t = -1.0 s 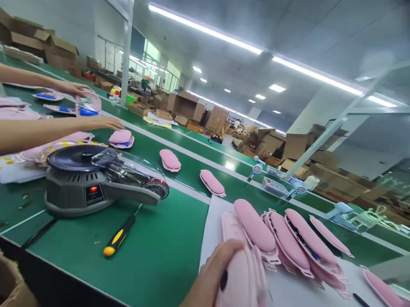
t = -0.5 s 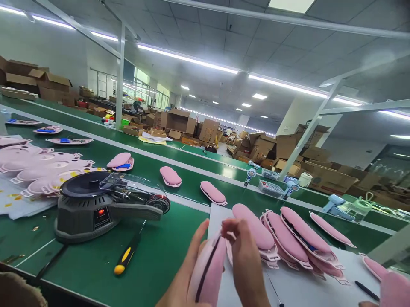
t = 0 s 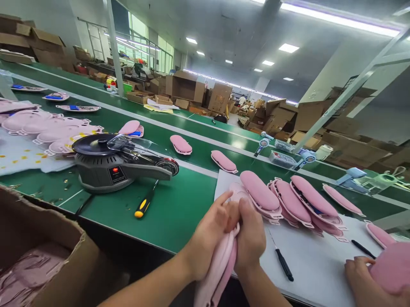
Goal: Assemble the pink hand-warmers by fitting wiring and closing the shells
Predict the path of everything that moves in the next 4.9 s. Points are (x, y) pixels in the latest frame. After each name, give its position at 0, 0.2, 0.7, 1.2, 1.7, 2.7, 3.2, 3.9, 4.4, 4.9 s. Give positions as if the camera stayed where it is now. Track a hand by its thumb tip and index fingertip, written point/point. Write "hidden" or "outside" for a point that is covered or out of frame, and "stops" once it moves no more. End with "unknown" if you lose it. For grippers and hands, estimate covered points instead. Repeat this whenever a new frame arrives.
pink hand-warmer: (219, 260) (210, 254) (218, 273) (218, 246) (218, 251) (256, 157) (261, 167) stops
pink hand-warmer with wiring and blue battery: (224, 161) (224, 161) (224, 161) (224, 161) (224, 161) (224, 161) (236, 155) (197, 192) (203, 226) (204, 235)
left hand: (219, 199)/(232, 191) (217, 195)/(232, 202) (226, 210)/(242, 231) (216, 235)/(219, 229) (213, 235)/(220, 228) unknown
right hand: (241, 195)/(230, 232) (249, 183)/(234, 211) (242, 209)/(228, 234) (247, 237)/(239, 230) (230, 243)/(231, 230) (269, 145)/(271, 146) (232, 160)/(234, 158) (190, 216)/(196, 168) (228, 217)/(228, 208) (226, 222)/(215, 228)

